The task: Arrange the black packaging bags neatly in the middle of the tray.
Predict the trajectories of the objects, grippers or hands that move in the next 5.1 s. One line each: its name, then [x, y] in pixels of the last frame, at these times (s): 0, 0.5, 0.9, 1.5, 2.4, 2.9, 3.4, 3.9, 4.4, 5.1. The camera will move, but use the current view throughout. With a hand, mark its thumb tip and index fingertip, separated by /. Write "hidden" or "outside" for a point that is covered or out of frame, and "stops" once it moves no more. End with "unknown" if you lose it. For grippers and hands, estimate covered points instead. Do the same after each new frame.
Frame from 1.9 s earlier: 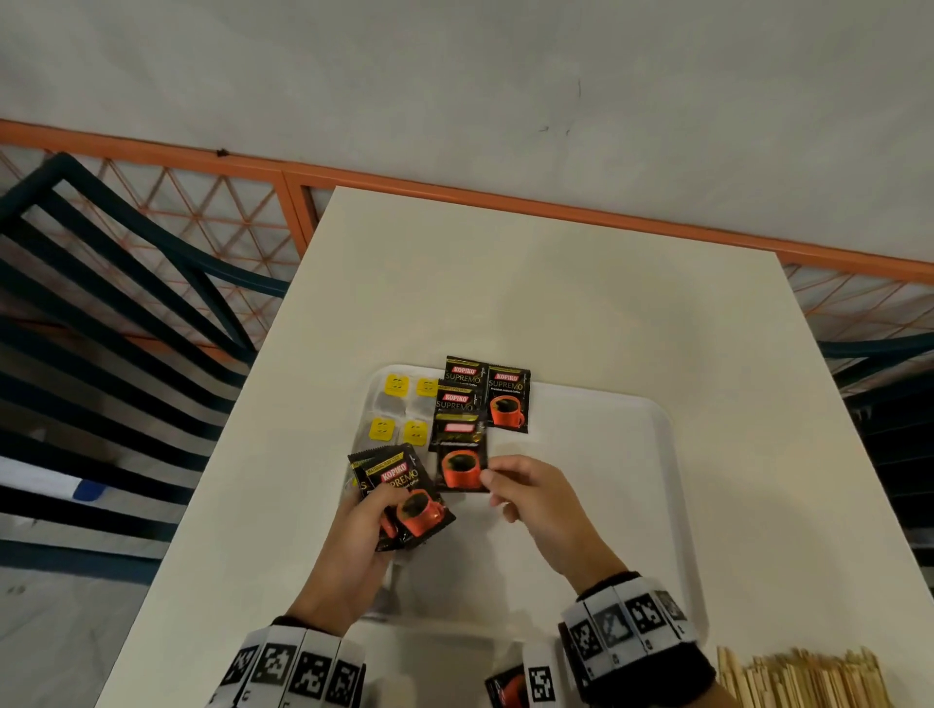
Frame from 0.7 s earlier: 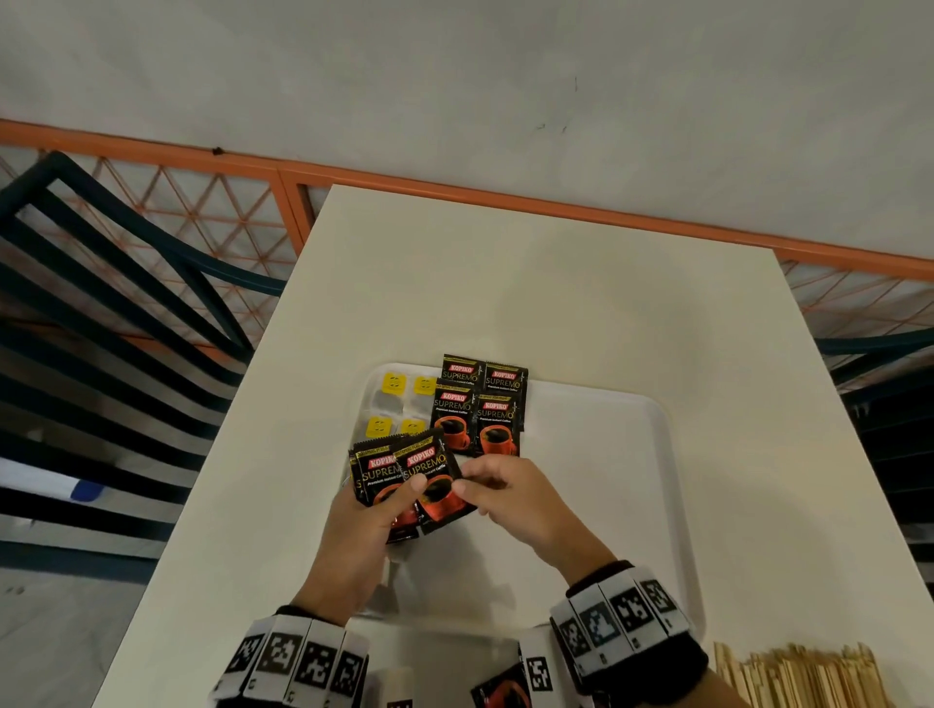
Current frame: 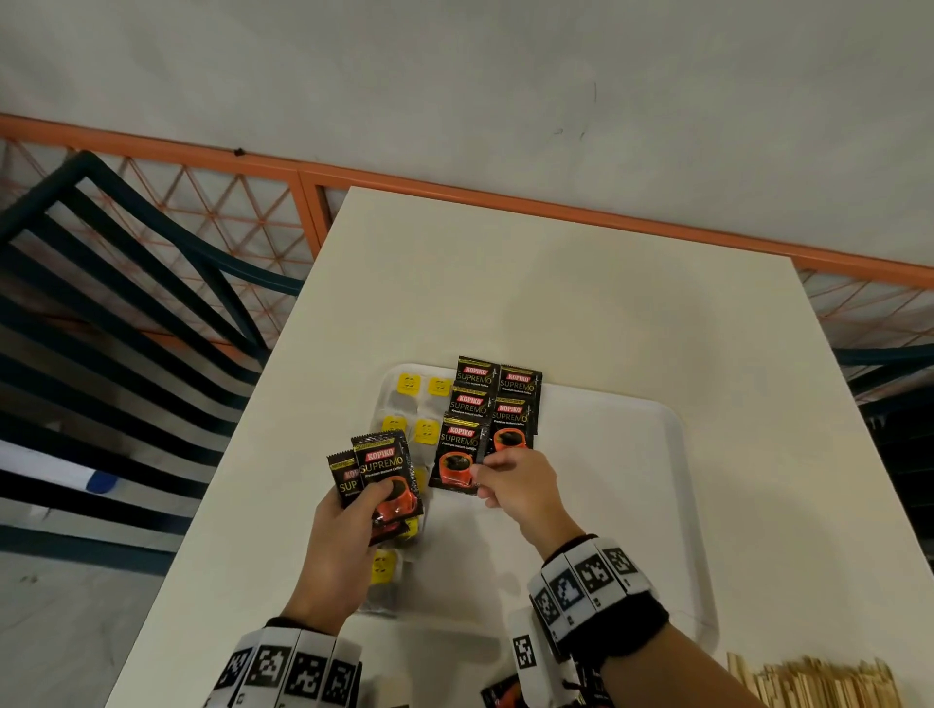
black coffee sachet: [388, 477] [430, 478] [486, 474] [512, 461] stops
black coffee sachet: [352, 489] [390, 500] [411, 504] [430, 503] [454, 492] stops
bunch of black coffee sachets: [502, 695] [502, 695] [502, 695] [502, 695] [502, 695] [502, 695] outside outside [740, 676] outside
left hand: [391, 480]/[395, 463] [433, 490]/[423, 464] [419, 494]/[433, 488] [435, 496]/[437, 478] [457, 479]/[435, 454] [516, 636]/[502, 637] outside/[538, 653] outside outside [512, 673]/[573, 673]
right hand: [474, 465]/[480, 461] [457, 465]/[451, 471] [500, 481]/[494, 474] [525, 461]/[535, 461] [593, 528]/[596, 535] [635, 691]/[644, 665] outside/[604, 651] [617, 697]/[623, 665] [736, 645]/[741, 613] outside/[515, 631]

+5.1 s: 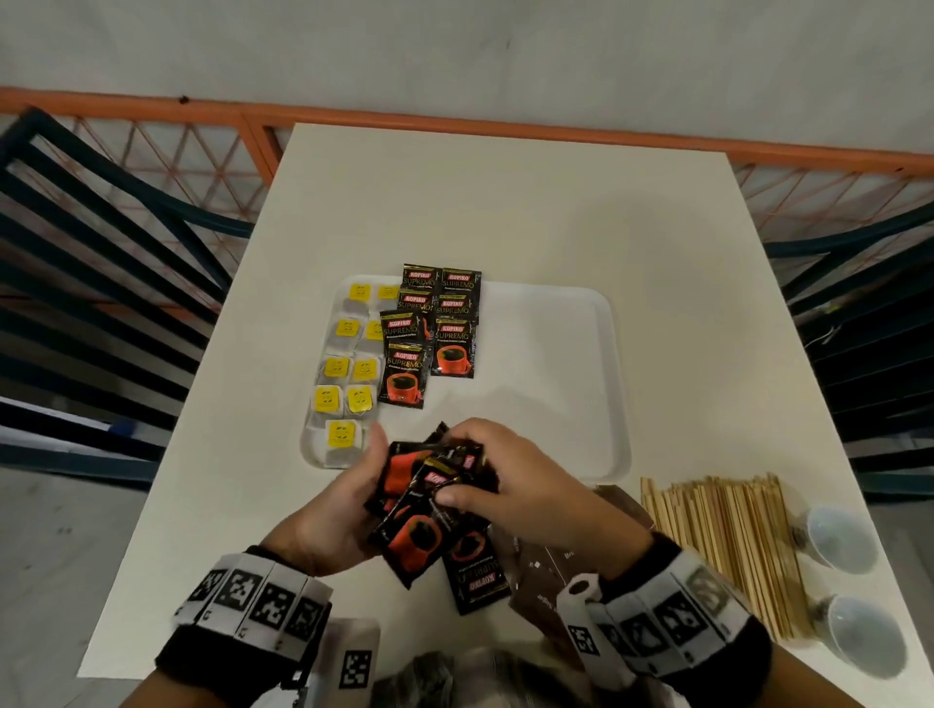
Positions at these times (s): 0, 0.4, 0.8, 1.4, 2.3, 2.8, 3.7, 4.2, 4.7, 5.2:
bunch of black coffee sachets: [423, 504] [392, 502] [359, 490] [346, 478] [354, 466] [366, 441] [362, 465] [358, 455] [325, 437] [308, 444]
left hand: [401, 425]/[474, 455] [415, 529]/[436, 484] [384, 497]/[403, 450] [366, 486]/[400, 448] [380, 431]/[406, 446] [348, 375]/[416, 391] [346, 424]/[431, 414] [365, 434]/[414, 404] [368, 446]/[401, 423] [364, 456]/[371, 423]
right hand: [433, 486]/[434, 439] [399, 478]/[412, 425] [426, 566]/[429, 517] [441, 513]/[432, 502] [331, 532]/[346, 400] [363, 486]/[365, 386] [366, 506]/[345, 398] [338, 505]/[336, 406] [375, 442]/[394, 407] [413, 412]/[397, 403]

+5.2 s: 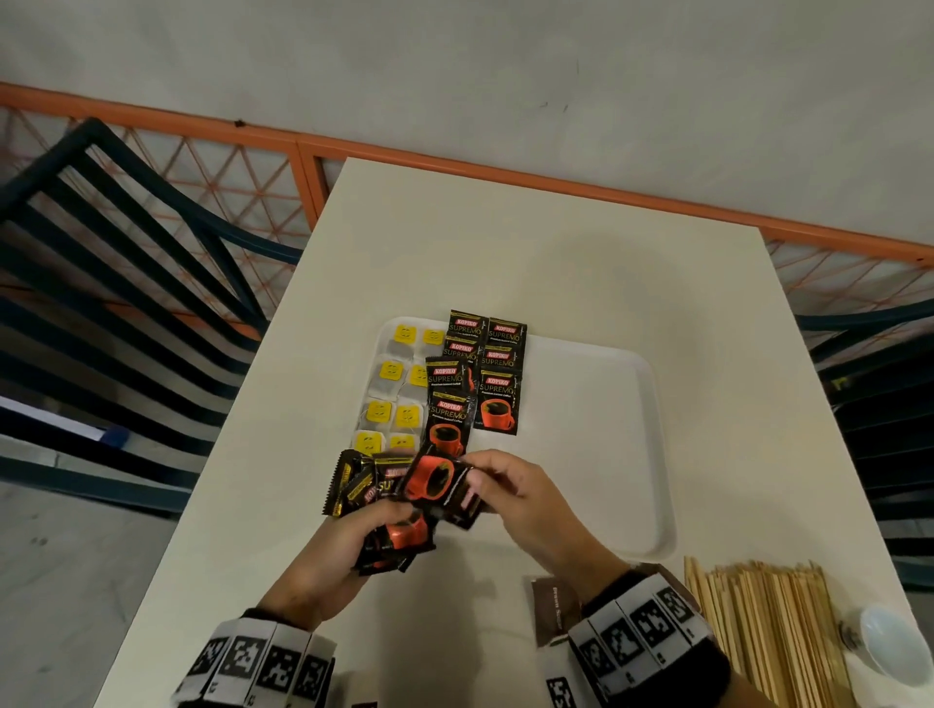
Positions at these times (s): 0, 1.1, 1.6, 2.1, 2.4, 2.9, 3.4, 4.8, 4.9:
black coffee sachet: [444, 486] [504, 426] [491, 425] [493, 414] stops
black coffee sachet: [401, 511] [392, 490] [406, 495] [412, 484] [434, 457] [438, 441] [445, 430] stops
black coffee sachet: hidden hidden hidden hidden [392, 510] [388, 514] [401, 510] [493, 436] [493, 436]
left hand: [423, 523]/[424, 481] [411, 505]/[420, 483] [430, 514]/[431, 482] [417, 487]/[427, 462] [393, 507]/[402, 474] [401, 521]/[393, 470] [414, 517]/[399, 460] [417, 512]/[416, 476] [416, 509]/[419, 474]
right hand: [468, 474]/[452, 463] [516, 453]/[521, 450] [509, 437]/[524, 439] [424, 505]/[436, 492] [455, 477]/[457, 471] [460, 450]/[467, 444] [426, 466]/[422, 472] [449, 483]/[445, 481] [439, 509]/[434, 504]

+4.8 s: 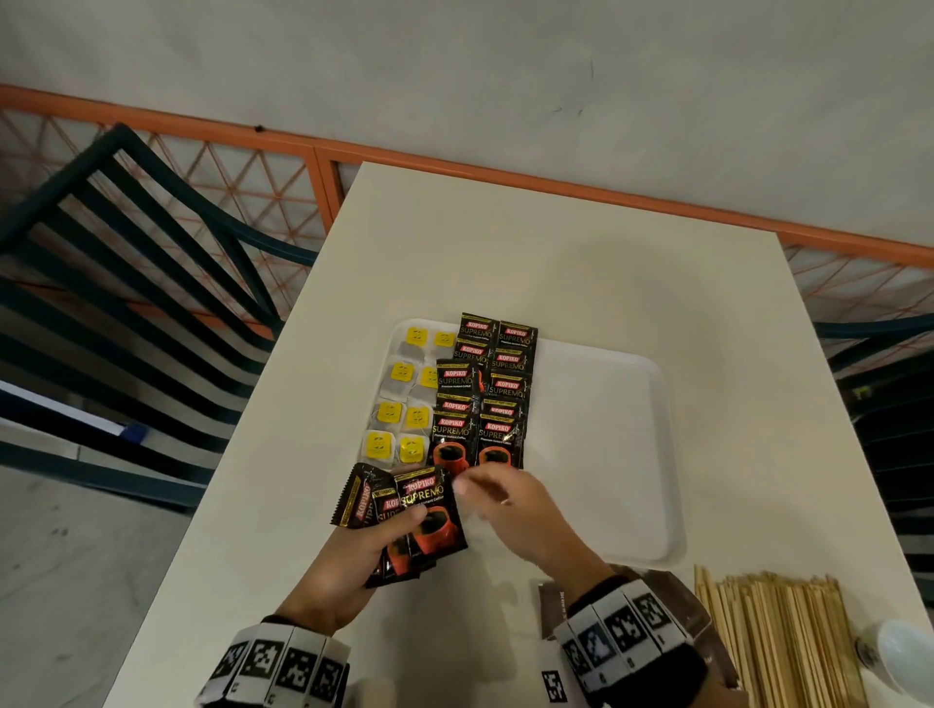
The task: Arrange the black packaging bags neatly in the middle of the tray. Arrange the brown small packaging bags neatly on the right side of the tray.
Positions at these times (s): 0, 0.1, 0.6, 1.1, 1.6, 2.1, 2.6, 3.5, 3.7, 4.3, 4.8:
bunch of black coffee sachets: [385, 521] [383, 521] [362, 524] [378, 527] [384, 527] [399, 522] [409, 524] hidden hidden hidden hidden
black coffee sachet: [429, 511] [429, 509] [453, 463] [451, 465] [453, 448] stops
black coffee sachet: hidden hidden [384, 527] [408, 533] [425, 525] [497, 475] [497, 472] [498, 449] stops
black coffee sachet: hidden hidden hidden hidden hidden [413, 495] [432, 495] [504, 498] stops
black coffee sachet: hidden hidden hidden hidden hidden [394, 554] [398, 550] [440, 493] [445, 492] stops
left hand: [426, 511]/[425, 476] [424, 508]/[428, 474] [395, 504]/[403, 480] [407, 508]/[425, 490] [415, 502]/[420, 478] [414, 514]/[417, 493] [426, 515]/[426, 492] [438, 483]/[424, 483] [447, 480]/[434, 480] [445, 490]/[449, 473] [545, 607]/[555, 580]
right hand: [458, 484]/[453, 481] [447, 509]/[442, 504] [469, 469]/[473, 462] [467, 465]/[482, 455] [429, 517]/[435, 483] [510, 477]/[511, 474] [514, 463]/[529, 465] [518, 501]/[522, 495] [515, 504]/[525, 496] [532, 502]/[540, 501] [673, 684]/[696, 647]

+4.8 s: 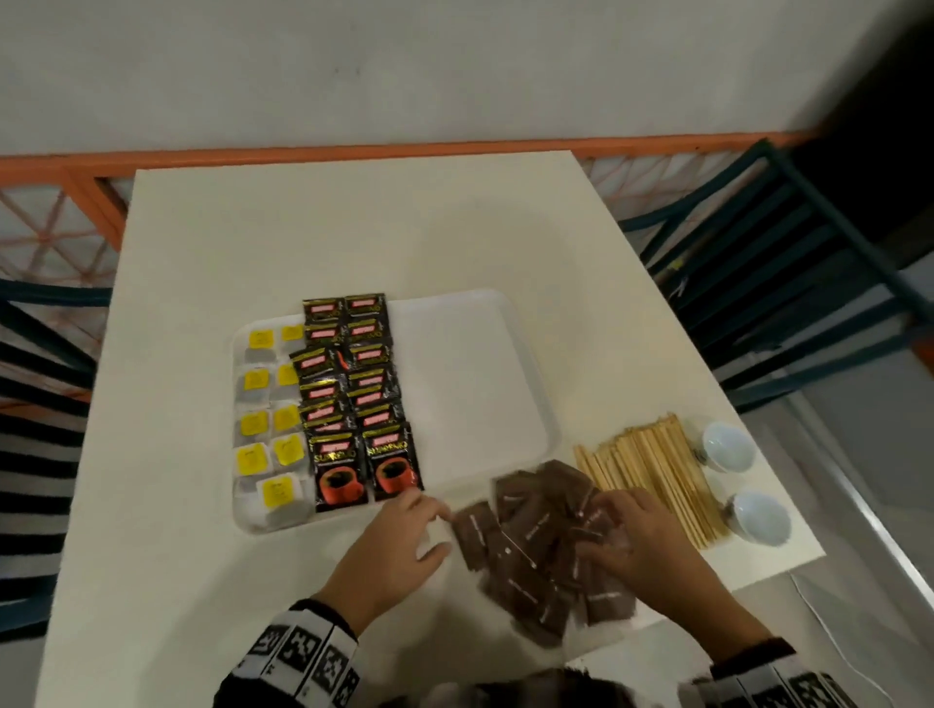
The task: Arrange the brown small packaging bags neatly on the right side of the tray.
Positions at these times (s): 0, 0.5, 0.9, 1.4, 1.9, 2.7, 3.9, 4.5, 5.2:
bunch of brown sugar packets: [540, 552] [547, 548] [524, 530] [483, 509] [431, 520] [346, 582] [438, 547] [417, 545] [318, 589]
brown sugar packet: hidden hidden hidden hidden hidden [478, 555] [451, 584] stops
left hand: [457, 536]/[461, 510] [519, 578]/[488, 493] [462, 559]/[459, 547] [454, 518]/[481, 473] [466, 506]/[464, 476] [364, 539]/[370, 515] [478, 526]/[469, 479] [436, 511]/[438, 483] [346, 583]/[333, 519]
right hand: [573, 546]/[584, 510] [606, 569]/[601, 532] [597, 540]/[592, 526] [506, 504]/[501, 494] [449, 498]/[430, 447] [502, 574]/[467, 551] [450, 474]/[410, 455] [392, 603]/[362, 486] [535, 631]/[517, 578]

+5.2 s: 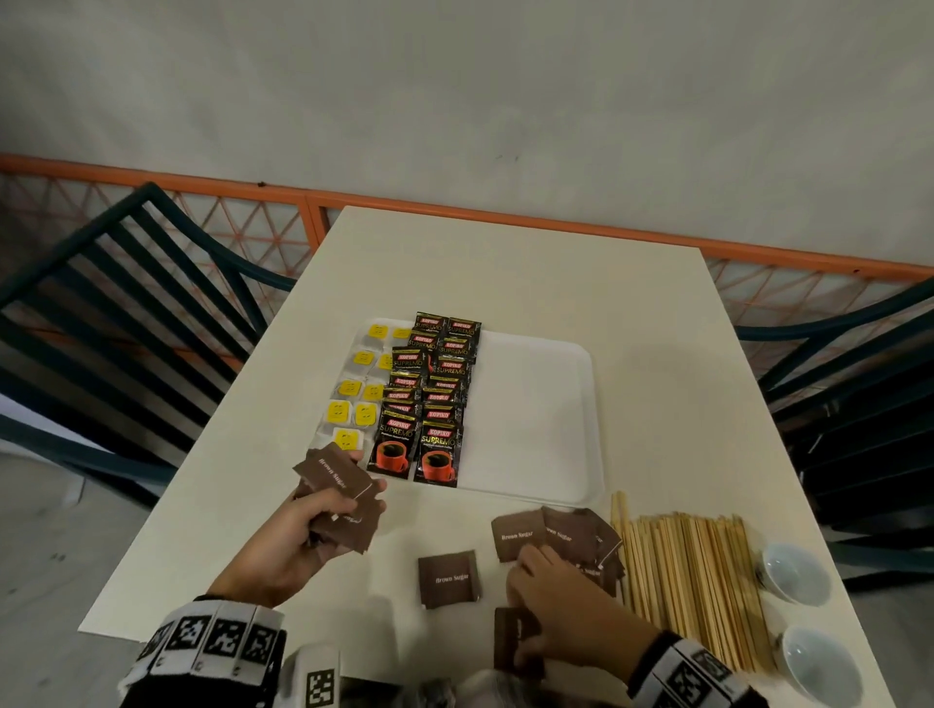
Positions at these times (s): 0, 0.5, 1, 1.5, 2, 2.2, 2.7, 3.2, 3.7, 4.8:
bunch of brown sugar packets: [341, 496] [359, 512] [344, 440] [355, 384] [374, 367] [377, 363] [388, 374] [401, 384] [400, 386] [391, 381]
brown sugar packet: [517, 639] [461, 504] [408, 405] [485, 354] [499, 327] [497, 328] [497, 331] [489, 308] stops
brown sugar packet: [334, 474] [363, 483] [352, 415] [357, 365] [372, 350] [375, 348] [388, 357] [401, 364] [436, 360] [500, 342]
left hand: [362, 502]/[372, 454] [366, 534]/[408, 478] [341, 460]/[396, 432] [369, 409]/[392, 371] [384, 377]/[402, 362] [384, 370]/[405, 356] [403, 378]/[419, 362] [412, 388]/[428, 374] [418, 394]/[431, 381] [406, 382]/[418, 356]
right hand: [509, 652]/[510, 597] [455, 511]/[463, 486] [433, 418]/[430, 417] [502, 376]/[504, 369] [514, 341]/[518, 336] [509, 341]/[516, 337] [513, 340]/[517, 338] [438, 340]/[435, 340] [438, 361]/[429, 350] [510, 351]/[509, 342]

